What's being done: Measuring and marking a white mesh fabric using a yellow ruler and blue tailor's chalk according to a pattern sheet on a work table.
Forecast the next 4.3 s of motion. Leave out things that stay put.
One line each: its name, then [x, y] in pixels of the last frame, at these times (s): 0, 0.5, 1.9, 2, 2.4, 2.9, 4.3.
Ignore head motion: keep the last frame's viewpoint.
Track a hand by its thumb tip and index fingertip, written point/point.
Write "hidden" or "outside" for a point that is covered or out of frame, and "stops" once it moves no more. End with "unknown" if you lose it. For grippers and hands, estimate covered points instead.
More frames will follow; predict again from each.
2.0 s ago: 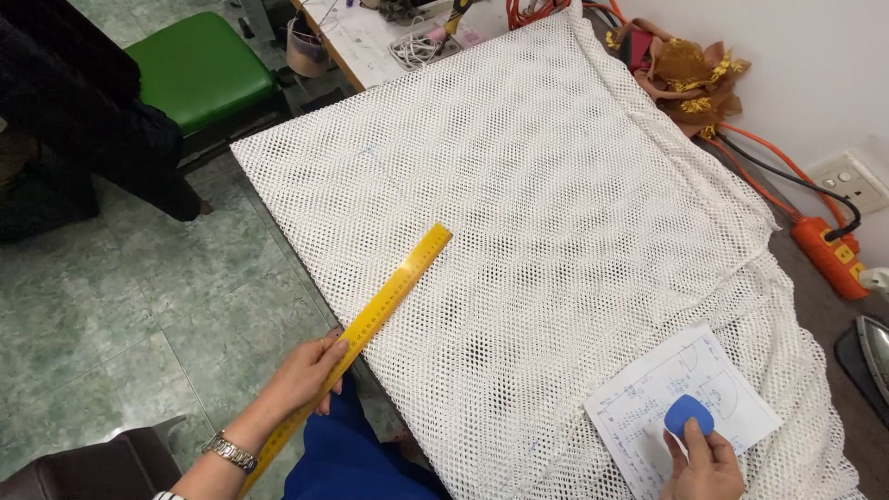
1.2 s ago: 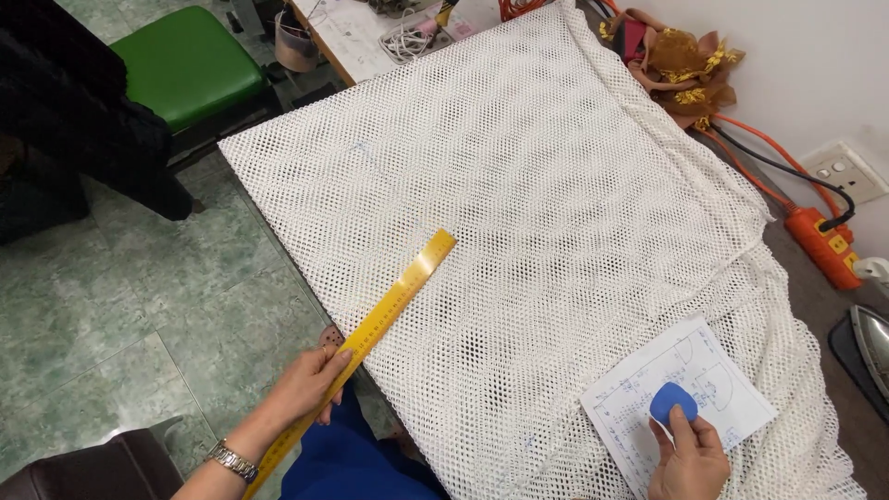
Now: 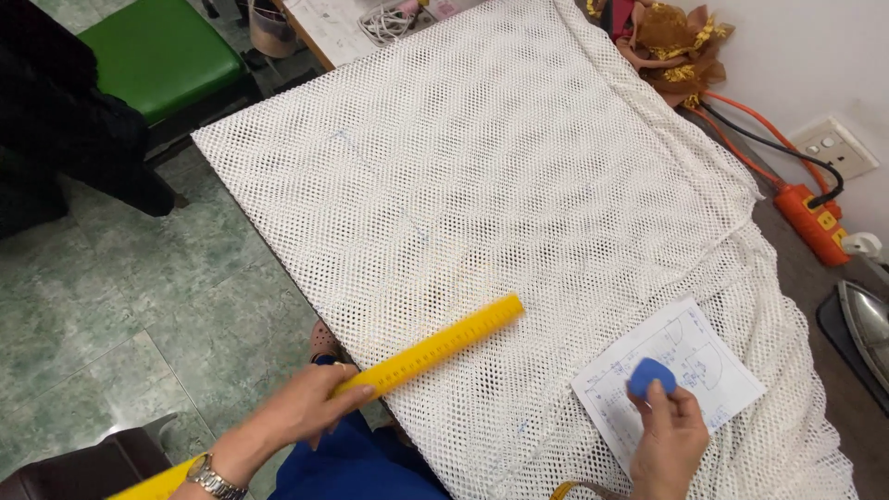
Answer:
yellow ruler: [356, 387] [336, 426] [398, 229] [397, 229] [397, 233] [399, 231] [284, 124]
blue tailor's chalk: [650, 378] [526, 364] [467, 228] [462, 228] [448, 228] [439, 229] [378, 153]
left hand: [373, 389]/[357, 409] [415, 432]/[375, 430] [389, 245]/[397, 221] [388, 244]/[396, 220] [388, 247]/[397, 221] [387, 244]/[397, 219] [278, 130]/[289, 111]
right hand: [656, 384]/[659, 388] [527, 370]/[528, 376] [467, 230]/[470, 232] [463, 231]/[465, 233] [449, 225]/[461, 219] [439, 224]/[448, 221] [378, 150]/[392, 148]

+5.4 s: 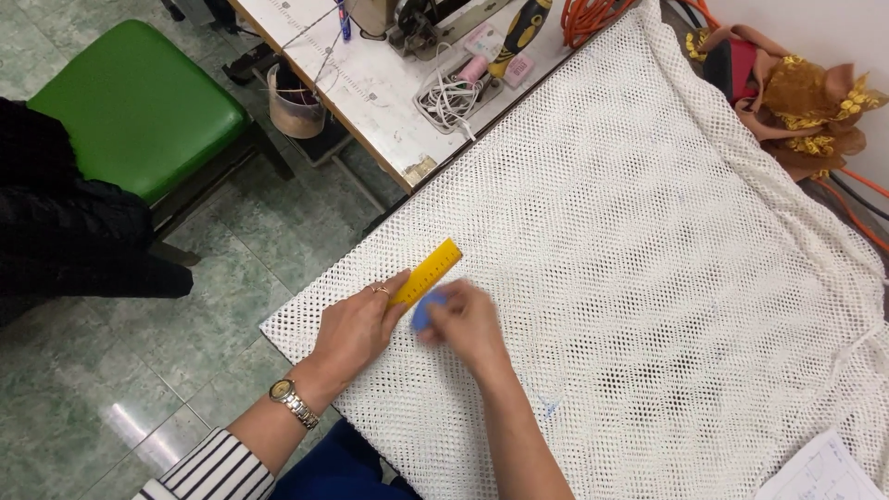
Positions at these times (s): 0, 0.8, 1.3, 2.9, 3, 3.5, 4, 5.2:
yellow ruler: [410, 289] [508, 462] outside outside outside outside [879, 499] [877, 499]
blue tailor's chalk: [428, 310] [585, 417] outside outside outside outside stops
left hand: [406, 308]/[410, 276] [532, 467]/[535, 427] outside unknown
right hand: [431, 306]/[431, 295] [592, 427]/[593, 423] outside outside outside outside outside outside

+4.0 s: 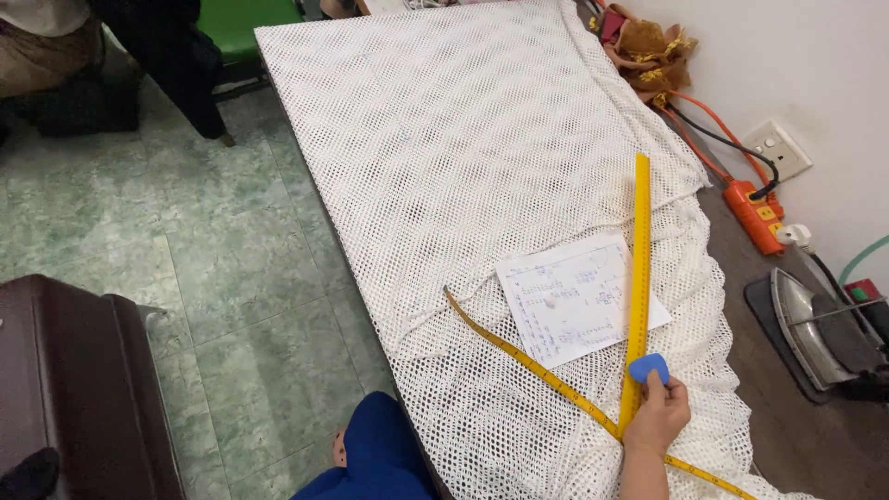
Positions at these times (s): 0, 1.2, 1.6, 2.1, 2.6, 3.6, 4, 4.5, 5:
yellow measuring tape: [604, 422] [604, 422] [604, 422] [613, 440] [611, 439] [608, 429] stops
left hand: [148, 216]/[170, 231] [435, 289]/[417, 248] [439, 306]/[437, 268] [491, 338]/[495, 344] [536, 408]/[533, 389] [453, 383]/[459, 347] [449, 385]/[454, 351] stops

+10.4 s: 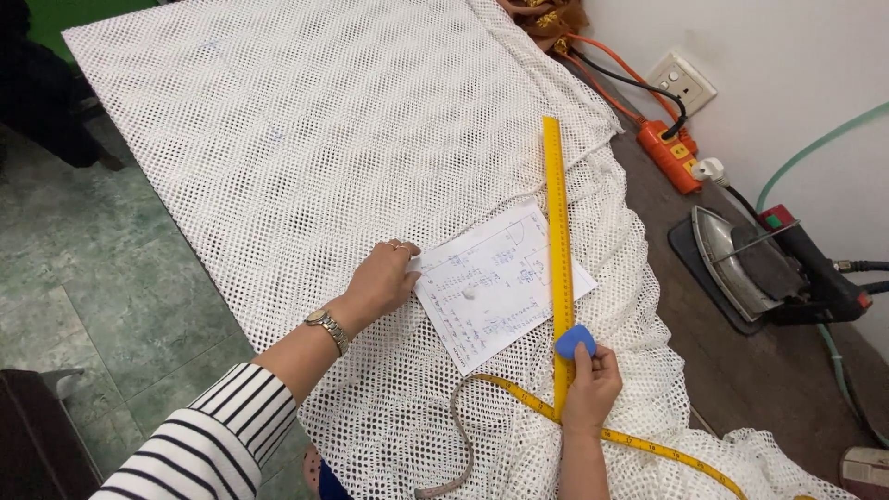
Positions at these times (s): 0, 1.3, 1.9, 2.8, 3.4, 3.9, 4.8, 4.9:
yellow ruler: [561, 267] [598, 257] [563, 289] stops
blue tailor's chalk: [575, 342] [610, 348] [582, 363] [523, 316] [513, 333] stops
paper pattern sheet: [497, 285] [491, 298] [495, 329] stops
left hand: [419, 272]/[418, 253] [405, 328]/[409, 320] [406, 398]/[408, 377] [385, 434]/[390, 415] [383, 433]/[388, 417] [385, 430]/[389, 414] [386, 431]/[392, 406] [386, 432]/[392, 406]
right hand: [580, 345]/[580, 351] [619, 354]/[616, 358] [588, 365]/[584, 373] [526, 311]/[531, 315] [515, 327]/[517, 334] [517, 332]/[518, 338] stops

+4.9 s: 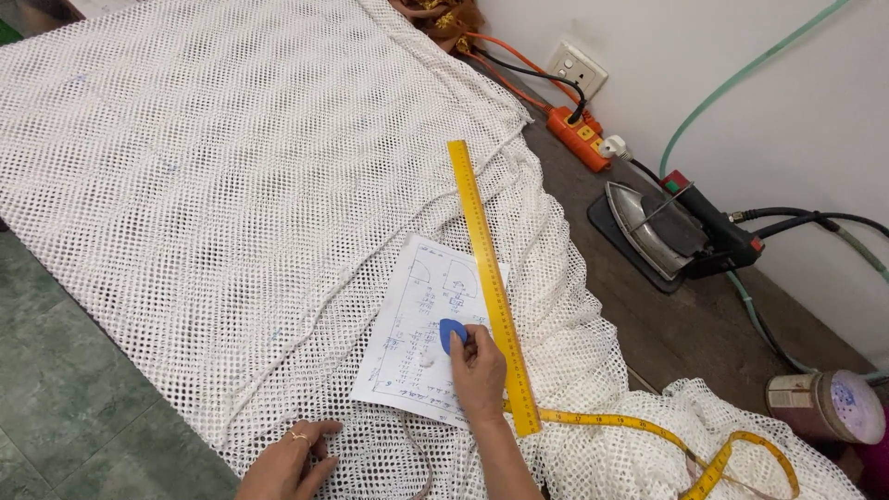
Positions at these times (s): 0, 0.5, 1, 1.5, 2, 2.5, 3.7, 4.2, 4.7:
blue tailor's chalk: [451, 336] [453, 336] [452, 334] [452, 336] [492, 325] [512, 343] [514, 349] [509, 357] [516, 353]
right hand: [451, 335]/[456, 341] [452, 336]/[456, 341] [452, 336]/[456, 341] [452, 336]/[456, 340] [493, 325]/[493, 330] [513, 341]/[513, 348] [515, 346]/[514, 354] [510, 354]/[510, 359] [518, 350]/[519, 357]

